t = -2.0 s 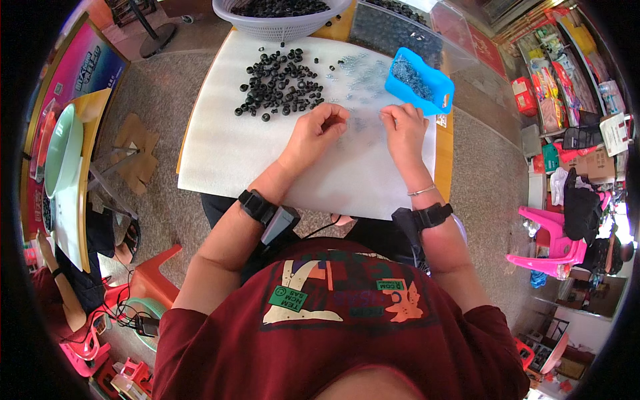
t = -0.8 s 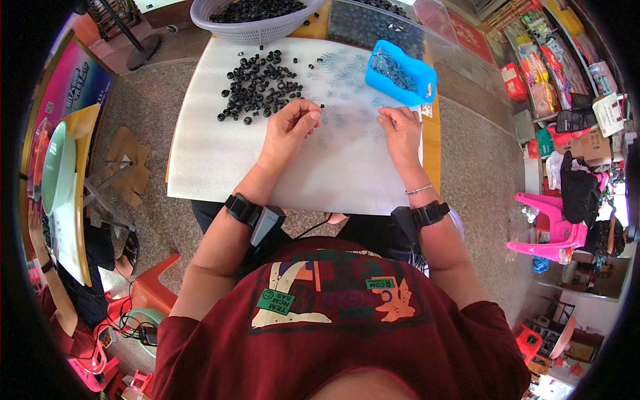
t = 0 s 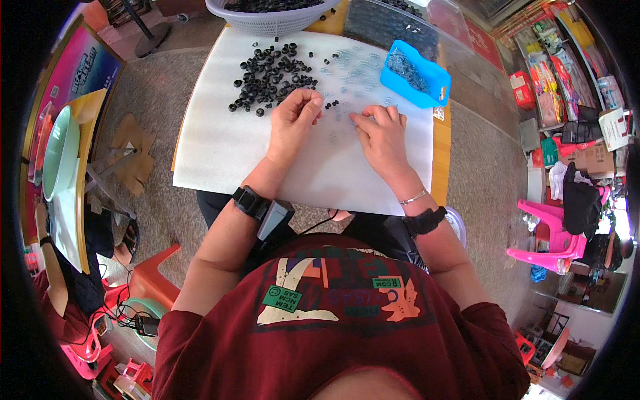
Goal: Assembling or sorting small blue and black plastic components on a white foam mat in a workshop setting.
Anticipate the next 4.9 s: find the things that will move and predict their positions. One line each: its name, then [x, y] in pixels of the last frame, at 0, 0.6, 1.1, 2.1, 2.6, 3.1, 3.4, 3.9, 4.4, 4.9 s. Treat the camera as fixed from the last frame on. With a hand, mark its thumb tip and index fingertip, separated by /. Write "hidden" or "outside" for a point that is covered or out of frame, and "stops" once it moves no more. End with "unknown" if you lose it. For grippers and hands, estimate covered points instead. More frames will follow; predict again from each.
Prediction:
left hand: [319, 101]/[321, 102] [323, 103]/[323, 107] [345, 123]/[347, 118] [341, 120]/[345, 115] [337, 114]/[343, 114] [337, 114]/[342, 117] [342, 118]/[345, 120] [335, 113]/[341, 115] [327, 104]/[333, 106] [326, 104]/[332, 107]
right hand: [362, 129]/[355, 121] [363, 132]/[364, 129] [353, 125]/[352, 116] [346, 114]/[352, 118] [350, 118]/[353, 117] [348, 120]/[352, 120] [347, 120]/[352, 123] [359, 123]/[363, 118] [373, 133]/[375, 130] [355, 119]/[354, 116]

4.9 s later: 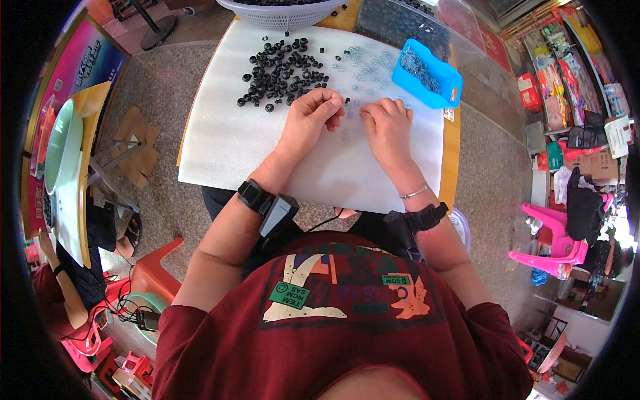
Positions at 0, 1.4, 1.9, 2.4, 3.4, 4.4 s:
left hand: [337, 101]/[343, 104] [350, 117]/[354, 114] [345, 108]/[347, 105] [350, 115]/[353, 110] [354, 121]/[358, 121] [350, 121]/[353, 121]
right hand: [366, 117]/[365, 114] [358, 117]/[362, 117] [373, 131]/[375, 132] [383, 119]/[385, 122] [360, 120]/[364, 129] [363, 122]/[362, 124]

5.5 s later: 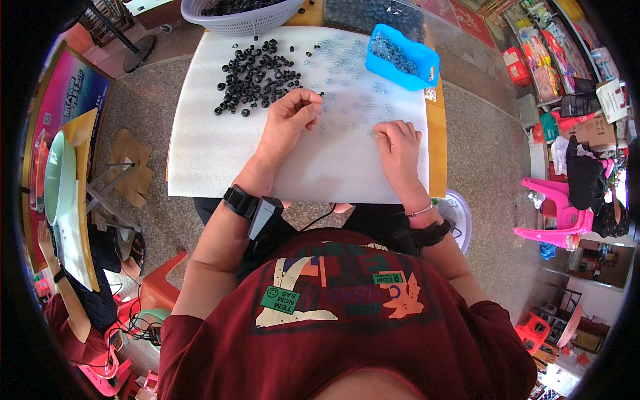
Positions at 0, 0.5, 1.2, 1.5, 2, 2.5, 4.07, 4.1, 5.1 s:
left hand: [319, 107]/[321, 105] [331, 120]/[334, 119] [302, 95]/[306, 91] [304, 97]/[308, 93] [302, 95]/[307, 92] [313, 99]/[315, 96] [324, 110]/[326, 107] stops
right hand: [380, 134]/[378, 133] [344, 127]/[345, 119] [353, 97]/[349, 92] [345, 103]/[340, 98] [345, 102]/[345, 99] [334, 107]/[333, 103] [331, 107]/[336, 110] stops

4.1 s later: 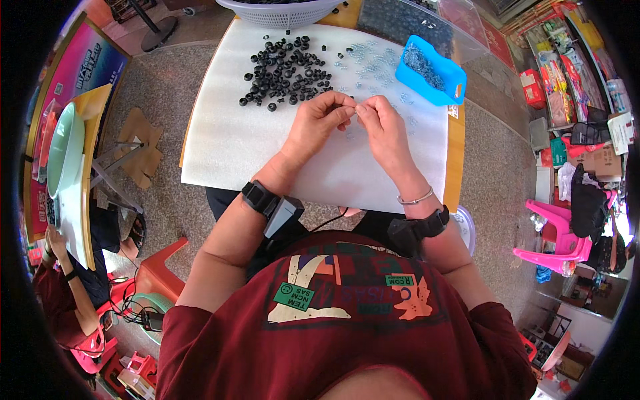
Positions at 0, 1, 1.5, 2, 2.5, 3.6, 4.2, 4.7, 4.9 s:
left hand: [351, 109]/[354, 107] [351, 107]/[353, 106] [351, 109]/[354, 108] [347, 103]/[348, 101] [345, 104]/[348, 100] [348, 114]/[353, 109] [339, 103]/[345, 97] [335, 111]/[338, 105] [337, 123]/[340, 115]
right hand: [359, 108]/[363, 111] [361, 106]/[364, 111] [358, 104]/[363, 114] [365, 109]/[364, 102] [370, 116]/[367, 110] [383, 111]/[380, 107] [357, 134]/[359, 132] [356, 135]/[357, 130] [367, 137]/[365, 131]

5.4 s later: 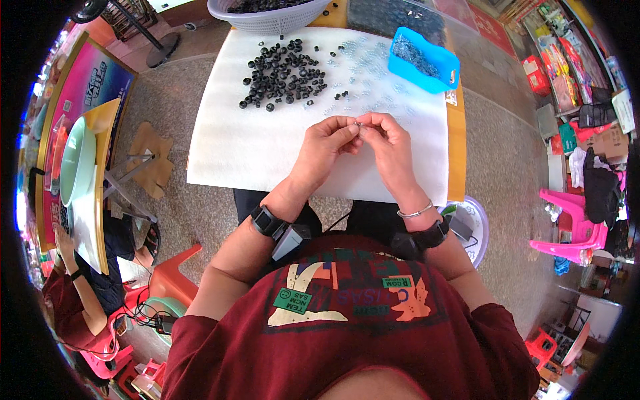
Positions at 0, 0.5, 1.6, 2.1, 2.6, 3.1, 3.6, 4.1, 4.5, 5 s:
left hand: [354, 126]/[360, 124] [346, 124]/[351, 123] [334, 133]/[335, 127] [302, 129]/[304, 123] [325, 115]/[319, 110] [297, 119]/[299, 113] [302, 108]/[298, 102] [315, 95]/[314, 88] [258, 103]/[257, 98] [276, 111]/[276, 103]
right hand: [363, 128]/[361, 122] [365, 127]/[362, 121] [422, 168]/[429, 150] [442, 171]/[438, 157] [377, 144]/[368, 131] [374, 145]/[373, 137] stops

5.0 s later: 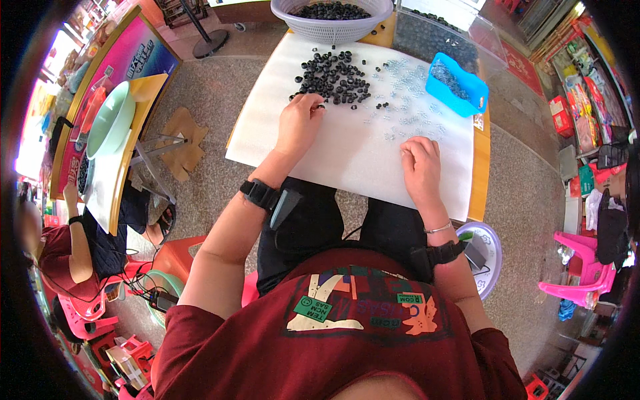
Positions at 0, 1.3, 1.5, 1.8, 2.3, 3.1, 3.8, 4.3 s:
round black plastic cap: [320, 106] [366, 134] [369, 135] [368, 133] [368, 134] [359, 126] [361, 127] [365, 129]
small black plastic insert: [354, 107] [354, 107] [354, 107] [354, 107] [354, 107] [352, 109] [365, 126] [369, 129]
left hand: [320, 110]/[321, 103] [359, 134]/[366, 126] [362, 136]/[369, 128] [361, 134]/[366, 127] [364, 137]/[369, 131] [354, 130]/[361, 122] [357, 130]/[364, 121] [360, 132]/[368, 125]
right hand: [407, 152]/[406, 150] [414, 154]/[416, 149] [409, 153]/[410, 148] [380, 134]/[383, 130] [373, 140]/[376, 135] [359, 109]/[357, 107] [370, 131]/[364, 121] [375, 131]/[374, 125]

